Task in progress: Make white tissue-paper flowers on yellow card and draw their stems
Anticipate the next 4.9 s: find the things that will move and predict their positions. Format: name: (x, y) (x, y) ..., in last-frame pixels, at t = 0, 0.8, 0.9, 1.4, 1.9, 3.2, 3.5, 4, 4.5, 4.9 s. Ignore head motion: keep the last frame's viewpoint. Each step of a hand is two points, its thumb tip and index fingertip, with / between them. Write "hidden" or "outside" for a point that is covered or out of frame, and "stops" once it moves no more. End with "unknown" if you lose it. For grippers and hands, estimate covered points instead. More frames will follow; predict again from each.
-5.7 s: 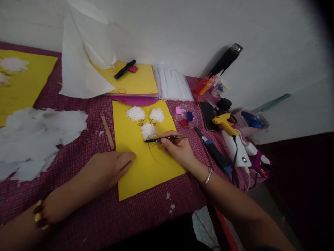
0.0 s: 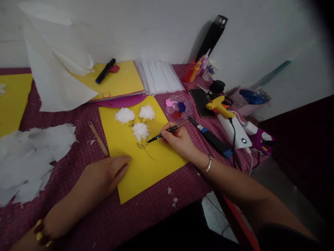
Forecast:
black patterned brush pen: (166, 132) (170, 129) (171, 128) (190, 117) (165, 142) (178, 154) (179, 151) (176, 154) (179, 147) (175, 143)
left hand: (127, 167)/(130, 161) (127, 167)/(129, 161) (127, 166)/(130, 161) (125, 167)/(130, 160) (126, 166)/(129, 159) (115, 158)/(117, 149) (108, 157)/(111, 148) (113, 158)/(117, 150) stops
right hand: (161, 132)/(162, 134) (165, 128)/(165, 130) (166, 127)/(163, 129) (186, 110)/(185, 117) (161, 142)/(162, 142) (174, 155)/(175, 153) (176, 151)/(177, 149) (170, 154)/(172, 152) (174, 147)/(174, 146) (169, 146)/(170, 146)

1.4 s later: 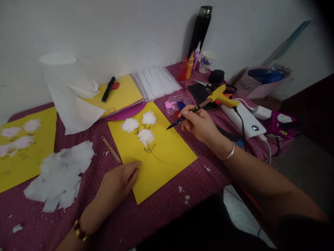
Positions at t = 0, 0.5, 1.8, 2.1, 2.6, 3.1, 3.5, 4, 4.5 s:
black patterned brush pen: (187, 116) (168, 144) (182, 153) (182, 150) (180, 153) (181, 146) (177, 143) (186, 139) (184, 135)
left hand: (137, 171)/(141, 164) (138, 170)/(140, 164) (126, 164)/(128, 157) (120, 165)/(123, 157) (125, 165)/(128, 157) (128, 166)/(130, 159) (127, 165)/(129, 157) (127, 166)/(128, 157) (124, 165)/(124, 158)
right hand: (181, 110)/(182, 117) (164, 144)/(165, 145) (178, 155)/(179, 153) (179, 151)/(180, 148) (174, 154)/(176, 152) (176, 147)/(177, 146) (172, 147)/(173, 147) (181, 144)/(181, 145) (179, 133)/(179, 133)

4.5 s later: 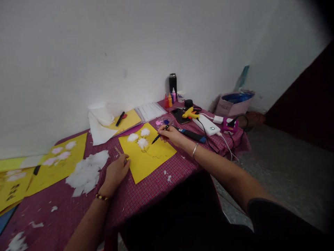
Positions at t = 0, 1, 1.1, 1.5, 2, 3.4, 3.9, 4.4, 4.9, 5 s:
black patterned brush pen: (162, 132) (150, 138) (150, 141) (149, 142) (151, 135) (155, 139) stops
small translucent pen cap: hidden hidden (135, 156) (136, 156) (148, 165) hidden hidden hidden hidden hidden
left hand: (129, 160)/(129, 158) (138, 154)/(137, 156) (139, 155)/(138, 157) (140, 155)/(136, 160) (146, 158)/(144, 158) (154, 183)/(156, 185) (155, 192)/(157, 192) (155, 187)/(154, 189) stops
right hand: (158, 131)/(159, 133) (149, 138)/(149, 138) (147, 141)/(148, 141) (147, 141)/(149, 142) (150, 134)/(149, 135) (150, 144)/(152, 145) stops

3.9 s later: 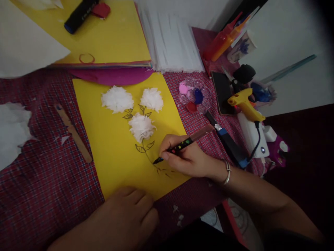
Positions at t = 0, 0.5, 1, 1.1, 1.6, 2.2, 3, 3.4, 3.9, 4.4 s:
black patterned brush pen: (182, 146) (186, 142) (184, 147) (184, 146) (187, 141) (189, 146) (195, 141) (190, 146) (189, 147) (192, 142)
left hand: (143, 225)/(146, 228) (146, 220)/(144, 224) (145, 220)/(145, 223) (146, 221)/(146, 223) (147, 219)/(144, 222) (145, 219)/(145, 222) (147, 218)/(146, 222) stops
right hand: (162, 155)/(166, 160) (165, 150)/(167, 155) (163, 157)/(167, 162) (164, 157)/(167, 161) (167, 148)/(170, 152) (171, 154)/(172, 155) (174, 146)/(174, 148) (170, 155)/(173, 156) (168, 155)/(171, 158) (173, 150)/(176, 153)

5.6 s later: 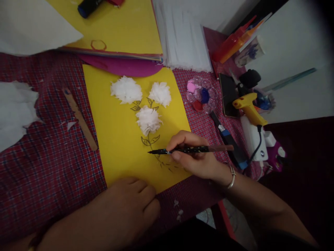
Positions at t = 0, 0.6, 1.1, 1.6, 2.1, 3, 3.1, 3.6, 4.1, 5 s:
right hand: (171, 155)/(169, 154) (170, 157)/(171, 160) (177, 153)/(178, 158) (170, 156)/(170, 157) (169, 156)/(170, 157) (174, 158)/(176, 162) (175, 156)/(177, 161) (177, 152)/(177, 156) (171, 156)/(173, 159) (173, 156)/(175, 159)

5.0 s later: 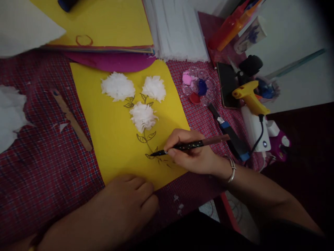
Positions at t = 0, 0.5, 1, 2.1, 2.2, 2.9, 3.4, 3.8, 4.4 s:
black patterned brush pen: (189, 146) (191, 145) (192, 155) outside outside outside outside outside (234, 182)
small translucent pen cap: hidden hidden (132, 170) outside outside outside outside outside (205, 163)
left hand: (145, 204)/(148, 212) (148, 205)/(147, 211) (128, 164)/(128, 169) outside outside outside outside outside unknown
right hand: (169, 151)/(171, 155) (171, 152)/(174, 156) (172, 168)/(173, 160) outside outside outside outside outside (230, 191)/(220, 187)

